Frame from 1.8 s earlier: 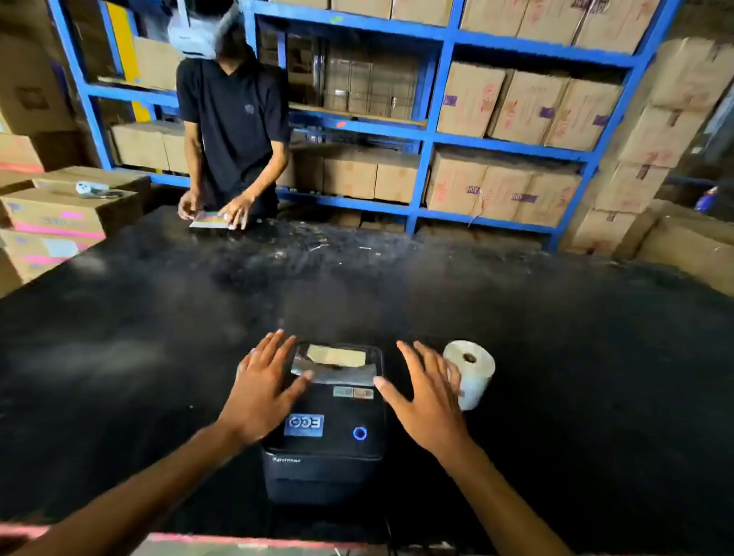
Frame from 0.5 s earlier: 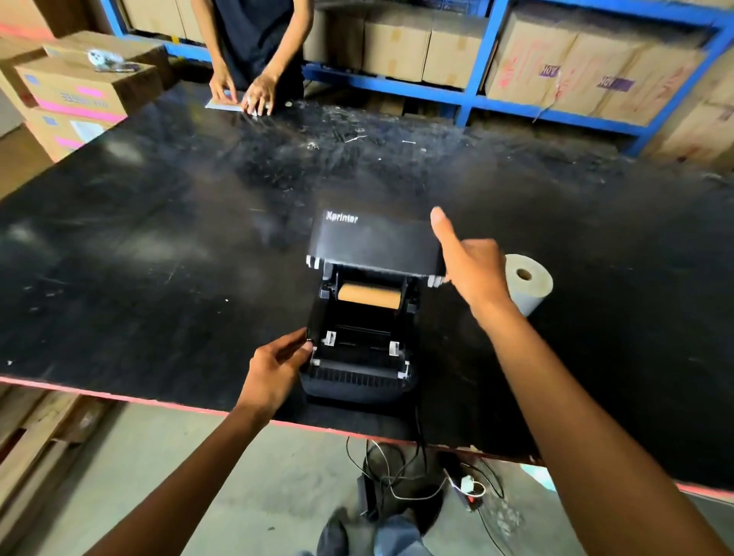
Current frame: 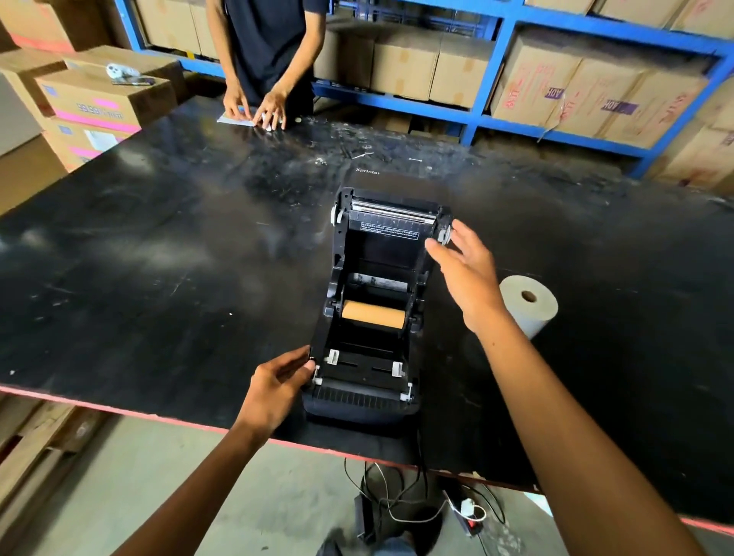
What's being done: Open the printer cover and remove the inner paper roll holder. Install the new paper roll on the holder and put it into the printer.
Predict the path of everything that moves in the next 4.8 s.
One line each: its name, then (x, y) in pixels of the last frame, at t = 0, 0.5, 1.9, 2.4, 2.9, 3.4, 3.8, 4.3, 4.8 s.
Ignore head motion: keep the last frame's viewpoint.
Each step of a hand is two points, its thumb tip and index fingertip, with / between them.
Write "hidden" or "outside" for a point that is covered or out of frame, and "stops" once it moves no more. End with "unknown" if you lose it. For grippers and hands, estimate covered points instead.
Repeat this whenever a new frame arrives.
black roll holder spindle: (374, 314) (378, 309) (557, 381) (552, 388) (524, 403) stops
black holder end plate: (338, 310) (344, 307) (507, 370) (460, 353) (496, 344) (501, 346) hidden hidden hidden
brown cardboard core: (374, 314) (377, 309) (552, 379) (501, 350) (513, 378) stops
white paper roll: (526, 306) (526, 306) (526, 306) (526, 306) (526, 306) (520, 303) (556, 312) (570, 315) (552, 323)
brown tape strip: hidden (505, 323) (505, 323) (505, 323) (505, 323) (535, 313) (565, 303) (600, 318) (651, 329)
left hand: (313, 371)/(310, 352) (353, 312)/(342, 287) (521, 357)/(522, 346) (489, 362)/(484, 343) (500, 343)/(489, 330) (495, 294)/(497, 308) (543, 276)/(550, 302) (580, 290)/(566, 311) (551, 295)/(543, 318)
right hand: (427, 243)/(450, 223) (403, 317)/(408, 306) (576, 383)/(571, 375) (576, 388)/(576, 389) (572, 355)/(576, 345) (513, 309)/(526, 290) (583, 305)/(567, 310) (596, 314)/(598, 297) (631, 314)/(639, 316)

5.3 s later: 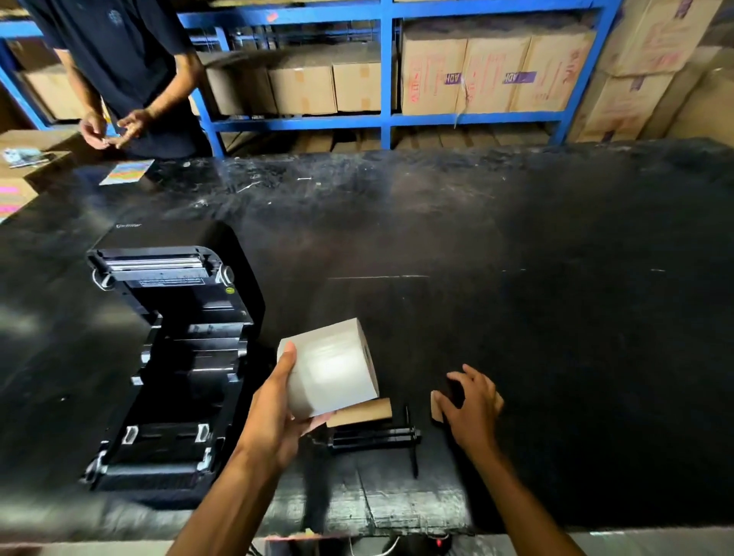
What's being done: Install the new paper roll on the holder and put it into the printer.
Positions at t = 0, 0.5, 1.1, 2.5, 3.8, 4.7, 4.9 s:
black roll holder spindle: (376, 437) (374, 436) (404, 342) (372, 314) (384, 347) (233, 360) (175, 360)
black holder end plate: hidden hidden hidden hidden (341, 343) (174, 369) (111, 369)
white paper roll: (328, 368) (330, 364) (331, 356) (379, 316) (392, 346) (235, 360) (177, 360)
left hand: (295, 346)/(312, 353) (289, 349)/(305, 351) (287, 343)/(307, 346) (351, 291)/(338, 285) (334, 340)/(343, 329) (175, 350)/(201, 353) (123, 350)/(152, 350)
right hand: (434, 397)/(444, 385) (400, 423)/(416, 431) (443, 337)/(447, 336) (396, 296)/(393, 282) (409, 325)/(401, 315) (248, 342)/(269, 304) (186, 347)/(213, 307)

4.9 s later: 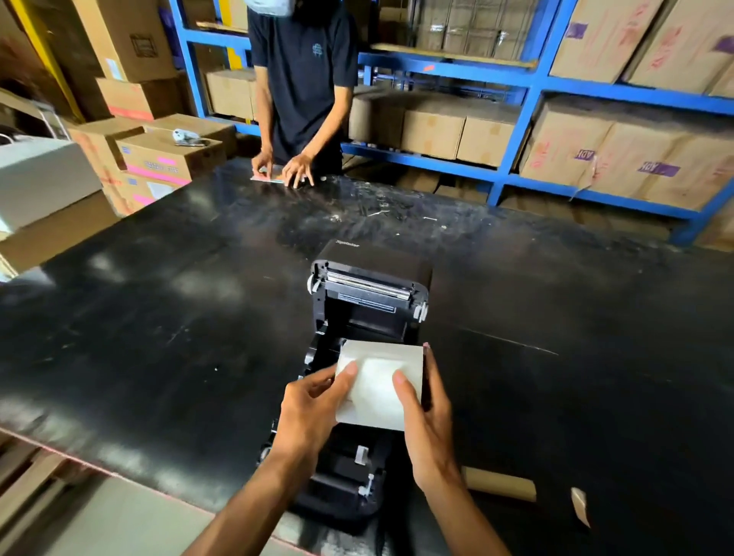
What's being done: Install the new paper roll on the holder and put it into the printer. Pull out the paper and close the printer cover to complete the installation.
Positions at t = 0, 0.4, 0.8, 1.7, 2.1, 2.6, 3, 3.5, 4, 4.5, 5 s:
black roll holder spindle: (380, 384) (334, 368) (345, 375) hidden hidden hidden hidden hidden hidden hidden hidden
black holder end plate: (337, 378) (295, 362) (311, 365) hidden hidden hidden hidden hidden hidden hidden hidden
white paper roll: (380, 384) (334, 368) (343, 379) (346, 386) stops
left hand: (357, 365)/(367, 370) (312, 354)/(323, 360) (324, 365)/(330, 359) (318, 388)/(313, 386) (311, 403)/(303, 408) (309, 411)/(303, 408) (304, 417)/(299, 412) stops
right hand: (391, 375)/(422, 345) (344, 362)/(377, 328) (355, 380)/(386, 350) (369, 400)/(376, 411) (364, 418)/(364, 441) (362, 433)/(361, 438) (360, 439)/(361, 443) (362, 434)/(359, 443) (362, 436)/(357, 448) (363, 434)/(364, 448) (362, 434)/(363, 455)

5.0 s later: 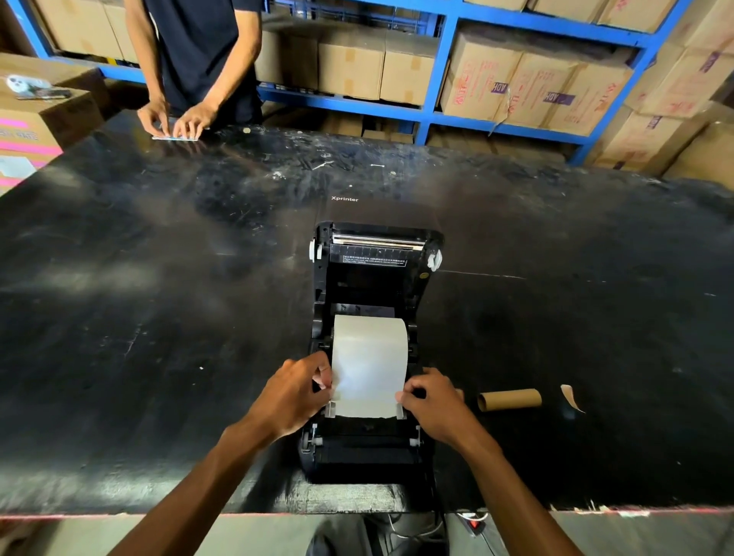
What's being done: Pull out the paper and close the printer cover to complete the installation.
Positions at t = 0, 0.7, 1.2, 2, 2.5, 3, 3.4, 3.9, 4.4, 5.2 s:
black printer cover: (375, 256) (375, 256) (375, 256) (375, 256) (375, 256) (375, 256) (375, 256) (375, 256) (368, 253) (369, 371)
white paper roll: (370, 351) (370, 350) (369, 350) (368, 350) (368, 350) (370, 355) (371, 363) (371, 368) (372, 367) hidden
left hand: (331, 389)/(328, 389) (327, 393)/(326, 389) (329, 391)/(327, 387) (329, 391)/(325, 388) (348, 453)/(349, 430) (327, 481)/(338, 478) (329, 520)/(336, 515) (306, 480)/(308, 464) (291, 422)/(315, 459) (295, 410)/(298, 416)
right hand: (394, 391)/(406, 410) (393, 392)/(395, 406) (393, 390)/(394, 406) (393, 414)/(405, 411) (390, 445)/(392, 444) (402, 483)/(403, 492) (400, 521)/(398, 527) (399, 529)/(395, 528) (394, 237)/(405, 206) (398, 454)/(405, 380)

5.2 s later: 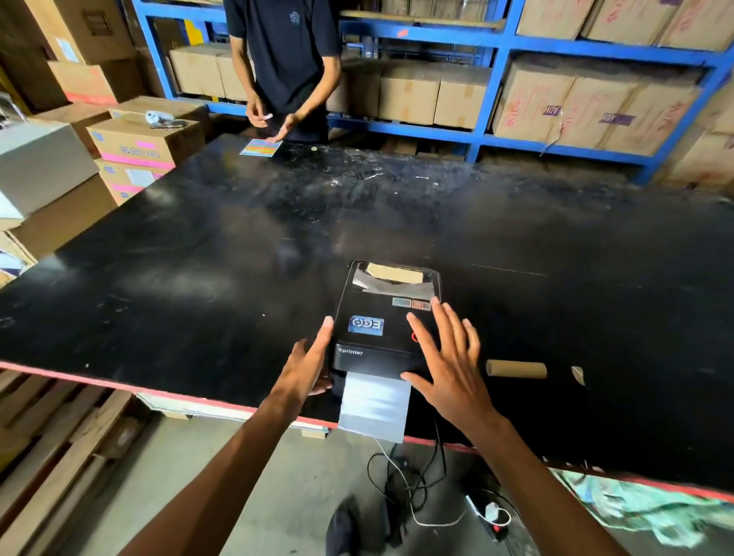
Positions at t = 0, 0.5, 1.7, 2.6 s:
left hand: (328, 317)/(331, 341) (337, 338)/(337, 360) (338, 338)/(343, 363) (339, 339)/(344, 363)
right hand: (404, 376)/(412, 314) (425, 353)/(424, 349) (427, 352)/(422, 348) (432, 350)/(424, 347)

